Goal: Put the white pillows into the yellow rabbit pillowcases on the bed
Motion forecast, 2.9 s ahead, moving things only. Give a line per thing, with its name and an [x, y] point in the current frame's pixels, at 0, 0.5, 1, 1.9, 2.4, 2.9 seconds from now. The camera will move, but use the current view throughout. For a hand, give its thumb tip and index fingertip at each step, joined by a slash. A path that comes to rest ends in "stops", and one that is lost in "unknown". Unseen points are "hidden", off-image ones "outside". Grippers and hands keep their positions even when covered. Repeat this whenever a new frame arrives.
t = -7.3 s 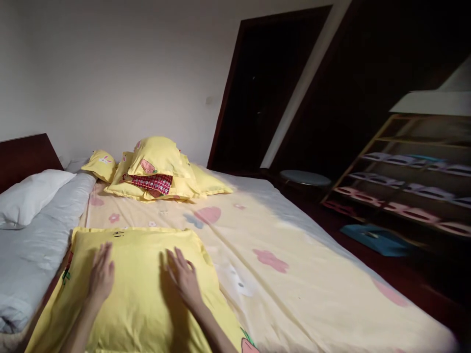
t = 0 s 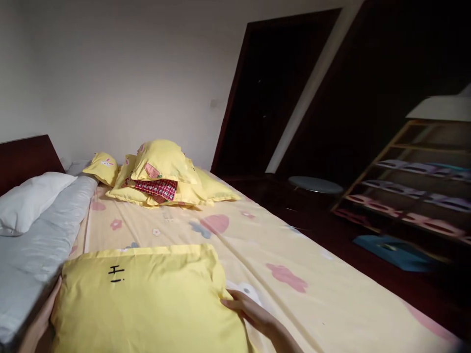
pillow in yellow rabbit pillowcase: [144, 304] [144, 297] [144, 299] [144, 294] [144, 310] [141, 311]
right hand: [218, 295]/[215, 294] [201, 260]/[202, 261] [144, 265]/[145, 250] [183, 270]/[181, 266] [146, 292]/[144, 273] [206, 312]/[208, 292]

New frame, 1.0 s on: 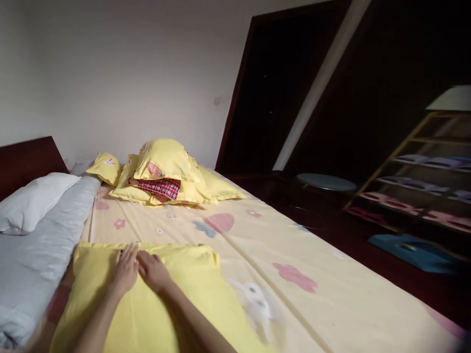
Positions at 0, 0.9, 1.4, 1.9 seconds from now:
pillow in yellow rabbit pillowcase: [147, 299] [147, 294] [147, 310] [144, 310]
left hand: [126, 263]/[128, 249] [106, 268]/[104, 259] [144, 293]/[149, 275] [68, 321]/[68, 297]
right hand: [147, 265]/[148, 250] [187, 270]/[184, 266] [149, 292]/[147, 273] [210, 312]/[213, 292]

